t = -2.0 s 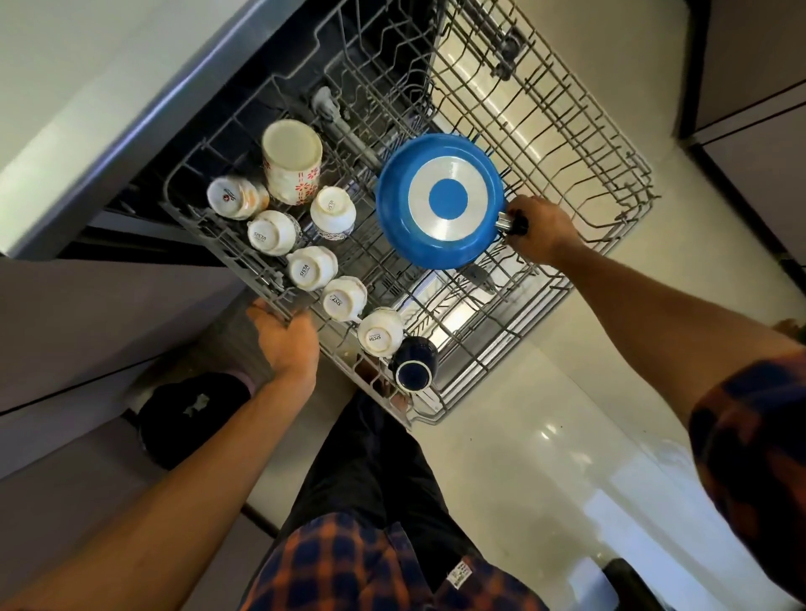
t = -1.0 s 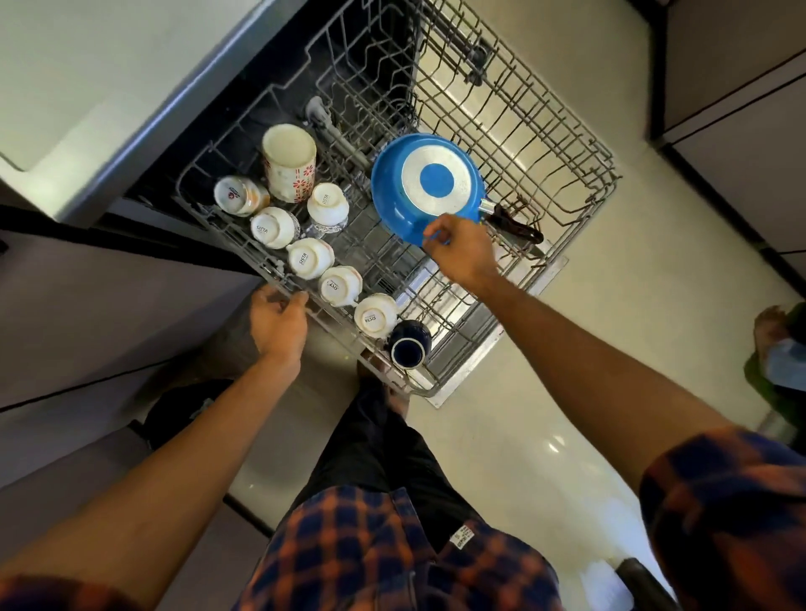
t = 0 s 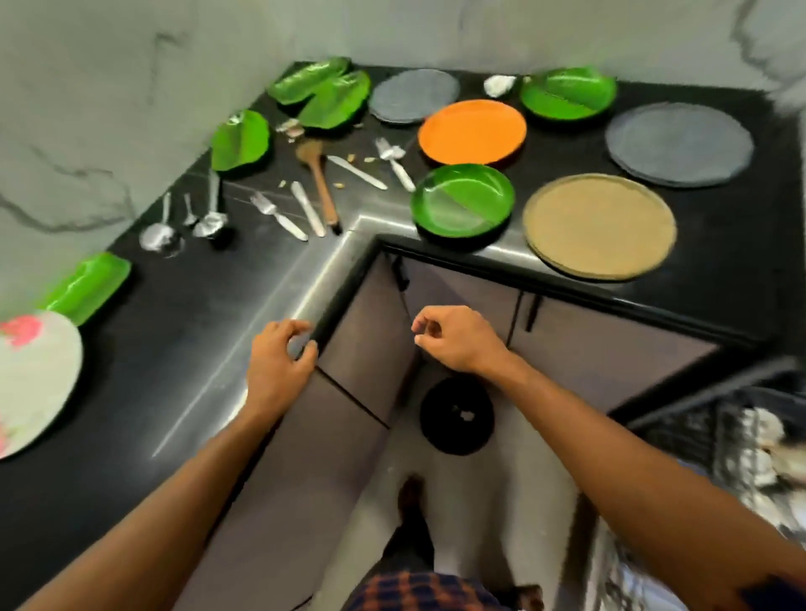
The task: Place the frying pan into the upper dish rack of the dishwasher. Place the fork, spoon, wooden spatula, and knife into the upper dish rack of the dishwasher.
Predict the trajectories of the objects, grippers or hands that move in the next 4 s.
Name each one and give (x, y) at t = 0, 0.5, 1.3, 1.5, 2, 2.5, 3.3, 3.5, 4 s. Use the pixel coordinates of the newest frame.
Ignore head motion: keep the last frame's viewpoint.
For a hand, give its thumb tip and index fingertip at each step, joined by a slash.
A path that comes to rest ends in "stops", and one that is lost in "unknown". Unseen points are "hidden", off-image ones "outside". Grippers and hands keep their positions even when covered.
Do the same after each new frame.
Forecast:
steel fork: (278, 217) (278, 217) (278, 227) (283, 236) (328, 229) (597, 444) outside (802, 591) (769, 564)
left hand: (311, 346)/(311, 335) (276, 268)/(270, 260) (270, 256)/(266, 253) (269, 257)/(265, 254) (275, 257)/(265, 257) (421, 352)/(417, 360) (734, 547)/(735, 531) (743, 529)/(718, 504) (738, 532)/(703, 497)
right hand: (417, 340)/(416, 334) (304, 254)/(303, 239) (270, 227)/(280, 226) (281, 233)/(285, 231) (320, 246)/(322, 244) (585, 463)/(596, 462) outside (802, 600)/(798, 595) (771, 581)/(771, 562)

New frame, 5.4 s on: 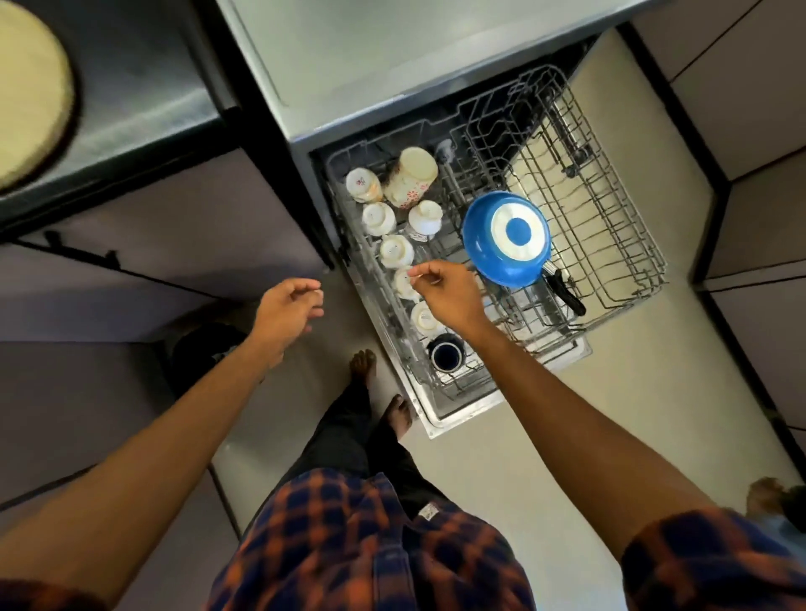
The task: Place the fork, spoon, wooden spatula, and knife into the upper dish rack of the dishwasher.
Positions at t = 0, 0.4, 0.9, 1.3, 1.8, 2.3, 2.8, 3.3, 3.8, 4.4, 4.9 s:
small steel spoon: outside outside outside outside outside outside outside (138, 333) (462, 331) (457, 250) (444, 244)
left hand: (319, 291)/(321, 287) outside outside outside outside outside outside (55, 411)/(45, 403) (328, 320)/(330, 309) (382, 257)/(362, 248) (378, 259)/(357, 247)
right hand: (412, 282)/(406, 277) (131, 328)/(121, 323) outside outside outside outside outside (134, 277)/(119, 277) (471, 310)/(467, 307) (460, 245)/(451, 242) (456, 243)/(448, 237)

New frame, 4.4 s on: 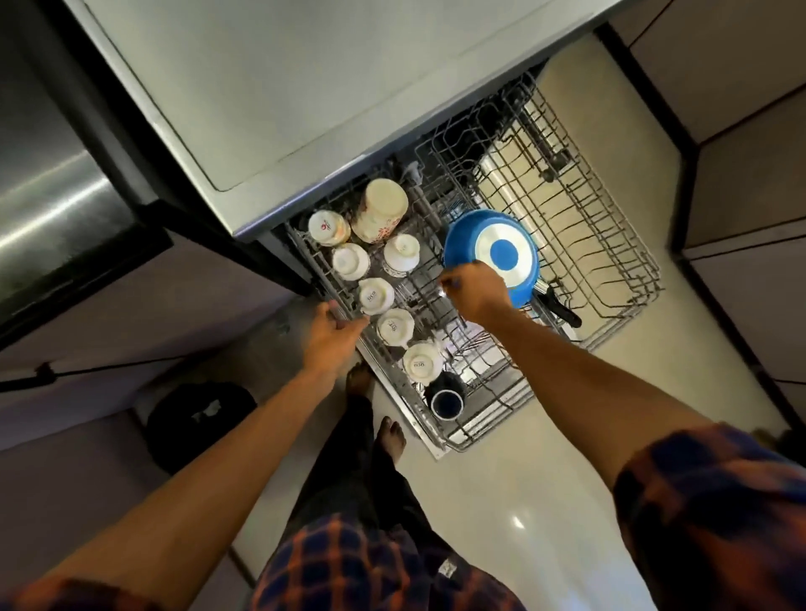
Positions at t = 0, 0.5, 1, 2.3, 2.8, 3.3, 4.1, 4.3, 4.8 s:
small steel spoon: (445, 290) (430, 281) hidden (430, 282) stops
left hand: (367, 316)/(343, 307) (362, 313)/(336, 300) (362, 316)/(339, 300) (366, 312)/(344, 301) (282, 365)/(281, 357) outside outside outside outside
right hand: (447, 284)/(437, 280) (441, 277)/(432, 270) (436, 274)/(431, 269) (435, 272)/(421, 262) (425, 346)/(414, 336) (18, 550)/(1, 544) outside outside outside

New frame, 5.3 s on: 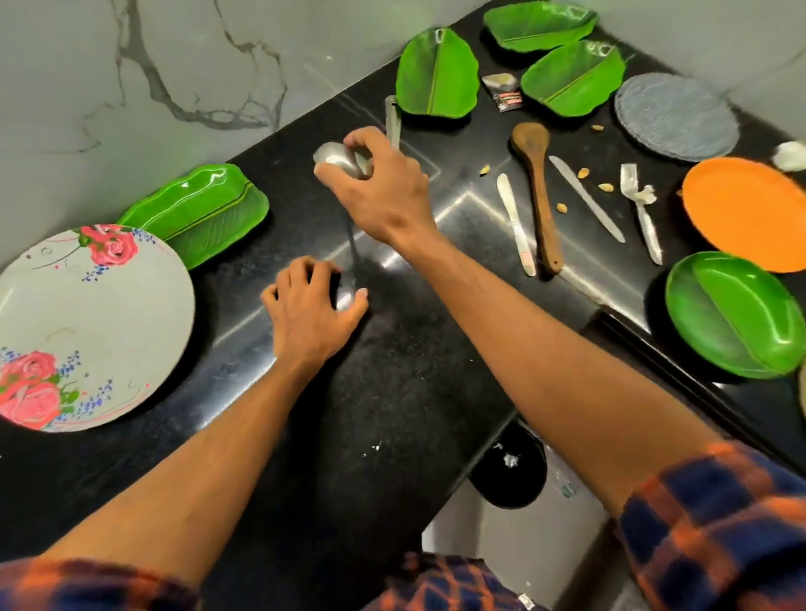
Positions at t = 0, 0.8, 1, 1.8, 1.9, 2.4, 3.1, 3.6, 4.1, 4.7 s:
short round steel serving spoon: (340, 160) outside outside outside outside outside outside outside outside outside
left hand: (362, 293)/(336, 278) (640, 486)/(651, 484) outside outside outside outside outside outside outside outside
right hand: (324, 162)/(345, 149) outside outside outside outside outside outside outside outside outside

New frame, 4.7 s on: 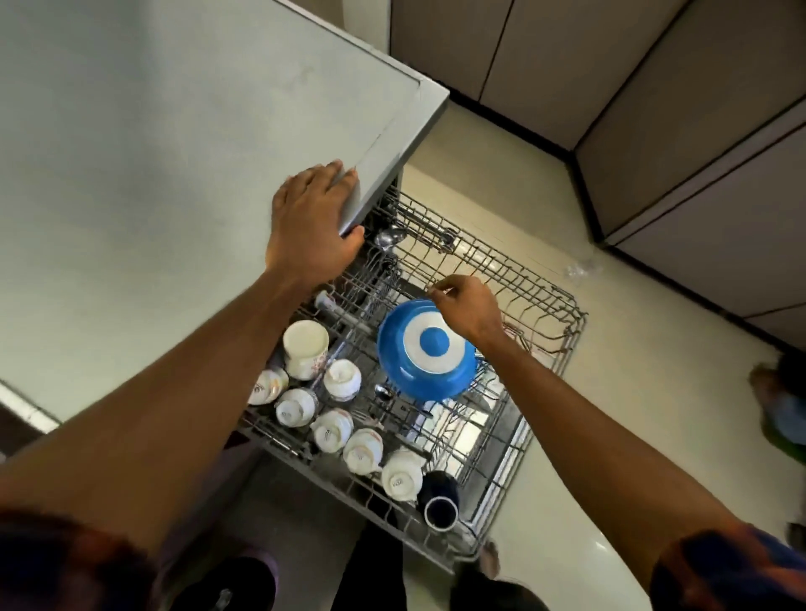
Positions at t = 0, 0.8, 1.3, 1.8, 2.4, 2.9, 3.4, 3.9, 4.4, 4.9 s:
wooden spatula: outside outside outside outside outside hidden outside (439, 509) (524, 331) (472, 232)
left hand: (360, 224)/(349, 171) outside outside outside outside outside outside outside (365, 393)/(362, 368) (385, 215)/(376, 163)
right hand: (432, 285)/(432, 290) (294, 577)/(309, 563) outside outside unknown

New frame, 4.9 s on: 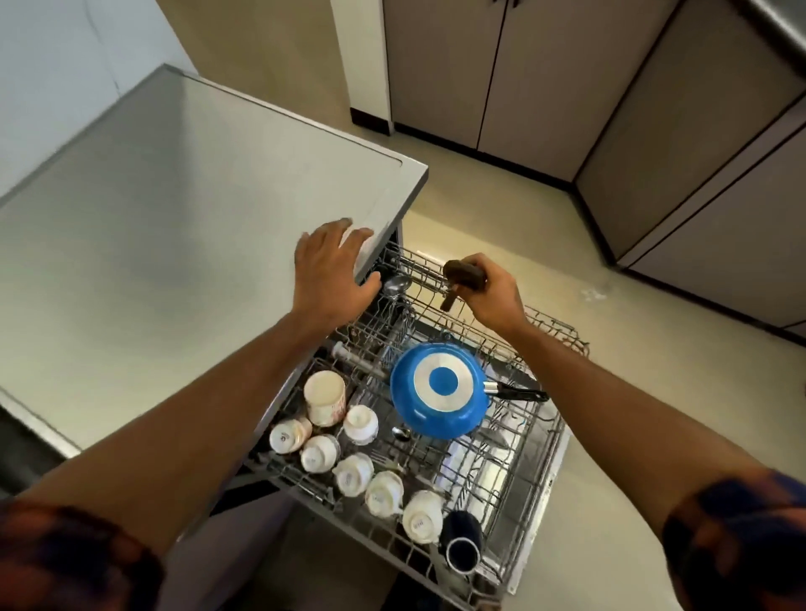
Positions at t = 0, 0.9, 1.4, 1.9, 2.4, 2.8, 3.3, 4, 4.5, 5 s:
wooden spatula: (458, 280) (428, 275) (436, 279) (416, 302) (415, 300) (420, 305) (420, 305) (420, 305) hidden hidden
left hand: (377, 276)/(366, 235) (374, 264)/(366, 233) (372, 265)/(365, 231) (372, 266)/(366, 231) (370, 267)/(365, 232) (370, 267)/(365, 233) (362, 273)/(360, 254) outside outside unknown
right hand: (459, 290)/(459, 269) (433, 280)/(429, 269) (440, 283)/(438, 268) (412, 296)/(420, 299) (418, 303)/(424, 296) (441, 313)/(445, 312) (461, 337)/(461, 341) outside outside outside

